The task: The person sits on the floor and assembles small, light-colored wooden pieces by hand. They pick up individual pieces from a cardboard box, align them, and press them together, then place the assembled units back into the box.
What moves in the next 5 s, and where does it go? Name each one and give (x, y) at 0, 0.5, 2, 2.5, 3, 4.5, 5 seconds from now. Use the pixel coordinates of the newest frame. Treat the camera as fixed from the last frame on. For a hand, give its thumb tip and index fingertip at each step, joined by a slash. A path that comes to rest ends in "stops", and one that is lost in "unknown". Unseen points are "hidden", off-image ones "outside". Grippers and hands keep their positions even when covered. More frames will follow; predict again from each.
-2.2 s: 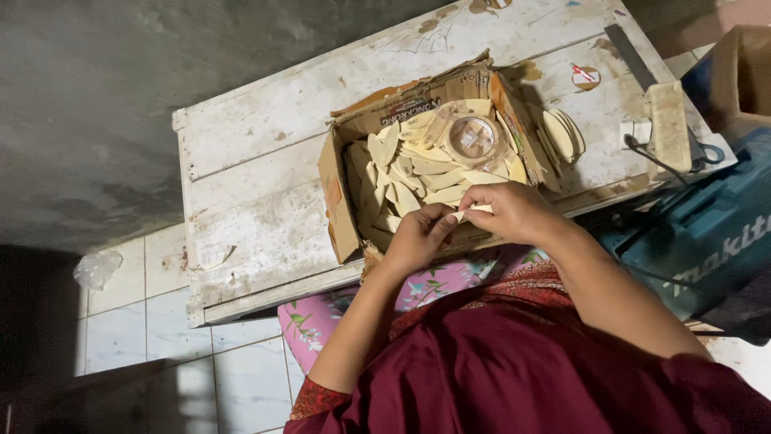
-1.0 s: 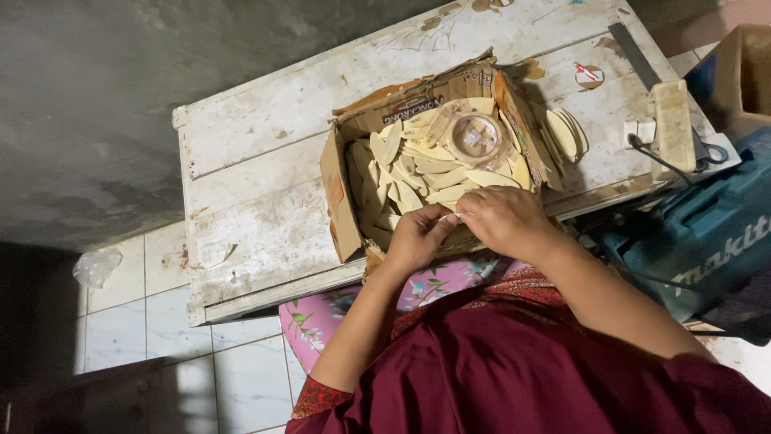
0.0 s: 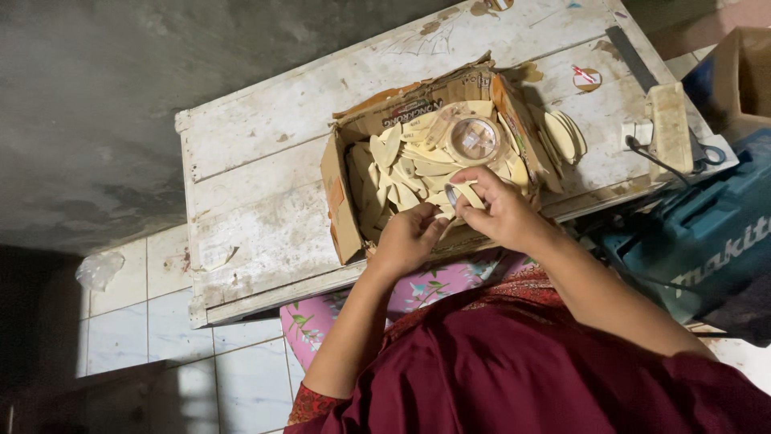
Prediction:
leaf-shaped wooden piece: (442, 217) (444, 217) (443, 217) (443, 223) (447, 229) (453, 231) (458, 231)
roll of cream masking tape: (466, 197) (471, 201) stops
left hand: (443, 226)/(443, 225) (444, 225)/(444, 223) (445, 225)/(443, 218) (447, 229)/(450, 235) (457, 230)/(456, 239) (449, 224)/(456, 225) (454, 226)/(461, 224)
right hand: (462, 214)/(453, 173) (451, 223)/(451, 189) (454, 216)/(452, 194) (457, 214)/(452, 193) (463, 214)/(462, 187) (470, 215)/(468, 183) (468, 201)/(464, 178)

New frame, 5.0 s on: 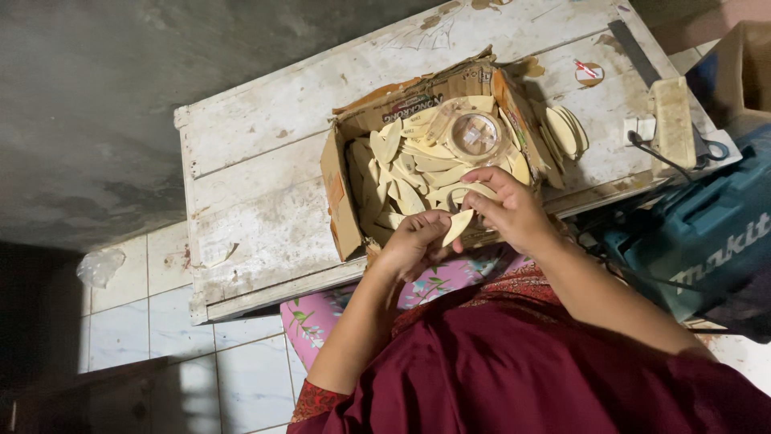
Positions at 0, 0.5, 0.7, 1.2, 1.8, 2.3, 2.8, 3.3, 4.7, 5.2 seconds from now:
leaf-shaped wooden piece: (458, 227) (455, 226) (458, 220) (455, 208) (452, 206) (447, 206) (447, 198) (451, 192) (432, 211) (428, 223)
roll of cream masking tape: (476, 199) (476, 198) (480, 198) (494, 186) (487, 189) (485, 190) (488, 188) (517, 179) (462, 212) (453, 228)
left hand: (454, 221)/(461, 220) (452, 220)/(457, 222) (450, 213)/(456, 220) (433, 208)/(444, 211) (443, 220)/(439, 201) (439, 213)/(436, 202) (433, 207)/(433, 199) (430, 210)/(435, 201) (431, 214)/(434, 212) (437, 213)/(432, 210)
right hand: (468, 196)/(464, 174) (467, 197)/(464, 175) (467, 206)/(466, 177) (479, 188)/(486, 161) (469, 199)/(478, 161) (470, 202)/(480, 166) (474, 195)/(481, 167) (507, 173)/(519, 147) (458, 220)/(445, 199) (447, 237)/(427, 213)

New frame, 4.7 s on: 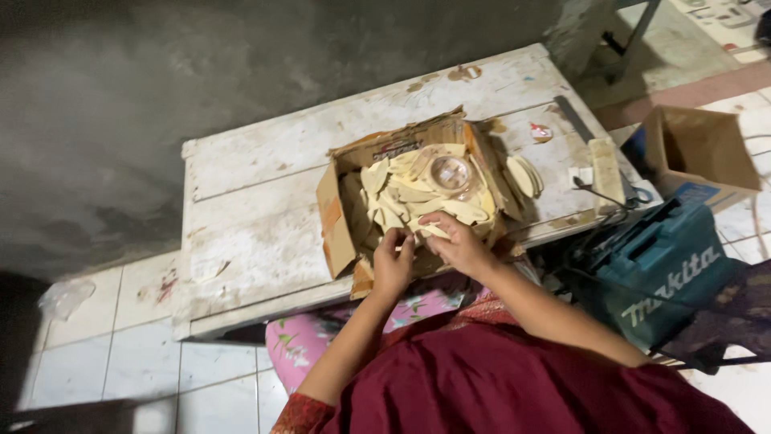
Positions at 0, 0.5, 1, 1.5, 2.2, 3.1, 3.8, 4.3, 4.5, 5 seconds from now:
leaf-shaped wooden piece: (410, 234) (406, 243) hidden hidden hidden (415, 216) (420, 219) (415, 226) (412, 231) (414, 233)
roll of cream masking tape: (435, 233) (427, 245) (421, 242) hidden hidden hidden (452, 208) (428, 214) (430, 215) (436, 216)
left hand: (408, 236)/(411, 235) (414, 235)/(409, 233) (410, 232)/(410, 233) (406, 236)/(405, 236) (423, 203)/(418, 202) (402, 222)/(401, 217) (400, 221)/(396, 217) (404, 227)/(416, 219) (407, 222)/(410, 225) (408, 222)/(411, 224)
right hand: (432, 239)/(419, 221) (422, 254)/(404, 232) (421, 247)/(407, 229) (415, 239)/(405, 231) (432, 217)/(427, 214) (435, 209)/(431, 208) (445, 209)/(439, 201) (426, 223)/(419, 211) (422, 230)/(416, 214) (423, 234)/(418, 219)

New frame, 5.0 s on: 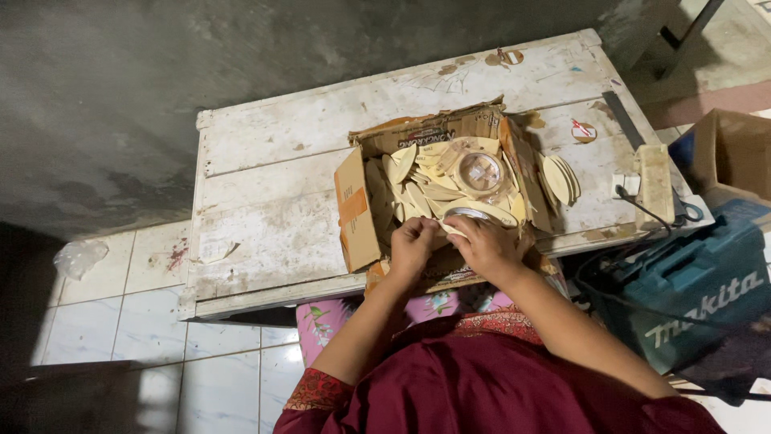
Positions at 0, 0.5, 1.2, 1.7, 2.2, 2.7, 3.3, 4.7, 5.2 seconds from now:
left hand: (433, 223)/(435, 226) (438, 224)/(438, 224) (434, 230)/(429, 221) (443, 232)/(440, 221) (443, 233)/(441, 221) (444, 233)/(442, 220) (444, 235)/(441, 219) (436, 230)/(437, 227) (436, 232)/(437, 230)
right hand: (449, 239)/(446, 222) (453, 234)/(448, 217) (464, 221)/(459, 224) (448, 231)/(452, 230) (448, 231)/(453, 231) (447, 229)/(452, 229) (447, 232)/(453, 233) (445, 226)/(451, 230) (442, 229)/(449, 231)

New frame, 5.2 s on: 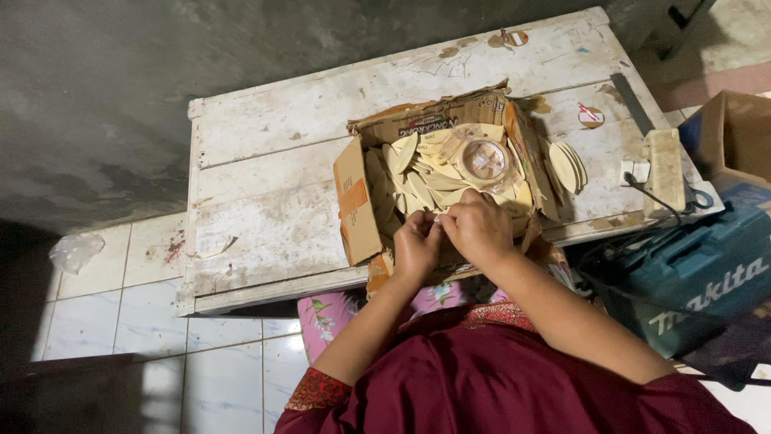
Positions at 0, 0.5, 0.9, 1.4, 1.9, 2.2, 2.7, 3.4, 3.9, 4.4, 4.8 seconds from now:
left hand: (438, 223)/(440, 220) (436, 219)/(436, 219) (433, 221)/(433, 218) (434, 222)/(434, 219) (434, 220)/(434, 217) (437, 221)/(437, 216) (428, 216)/(430, 214) (422, 212)/(424, 211) (424, 217)/(426, 210) (423, 213)/(426, 211) (437, 222)/(437, 210)
right hand: (445, 219)/(453, 221) (445, 217)/(452, 220) (444, 218)/(450, 219) (444, 217)/(450, 219) (442, 216)/(448, 217) (442, 218)/(449, 217) (444, 219)/(449, 217) (455, 235)/(463, 234) (455, 221)/(451, 214) (435, 236)/(434, 223) (455, 223)/(453, 220)

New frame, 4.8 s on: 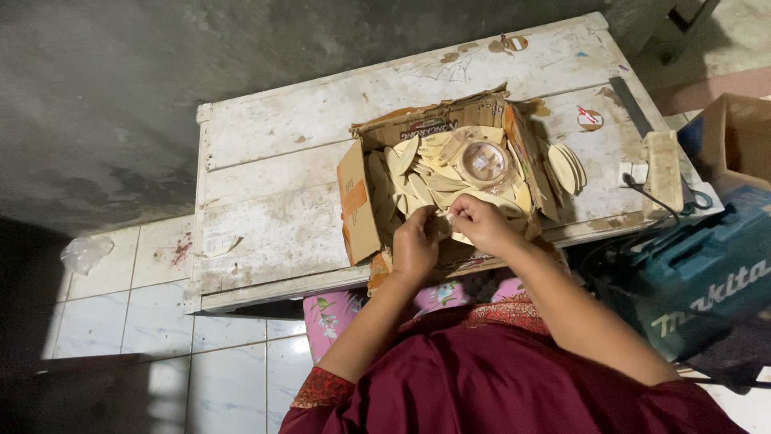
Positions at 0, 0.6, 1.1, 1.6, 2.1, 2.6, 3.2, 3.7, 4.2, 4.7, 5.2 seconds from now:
left hand: (438, 220)/(438, 209) (435, 217)/(434, 213) (439, 219)/(438, 215) (442, 221)/(441, 214) (441, 222)/(441, 213) (431, 214)/(438, 218) (424, 212)/(433, 217) (423, 212)/(431, 218) (423, 211)/(433, 214) (437, 216)/(437, 212) (437, 216)/(440, 213)
right hand: (455, 221)/(453, 219) (439, 218)/(438, 214) (441, 216)/(442, 213) (441, 216)/(444, 215) (442, 214)/(446, 215) (442, 217)/(444, 219) (441, 215)/(449, 213) (441, 217)/(445, 210) (442, 216)/(445, 213) (445, 213)/(446, 211) (452, 214)/(453, 211)

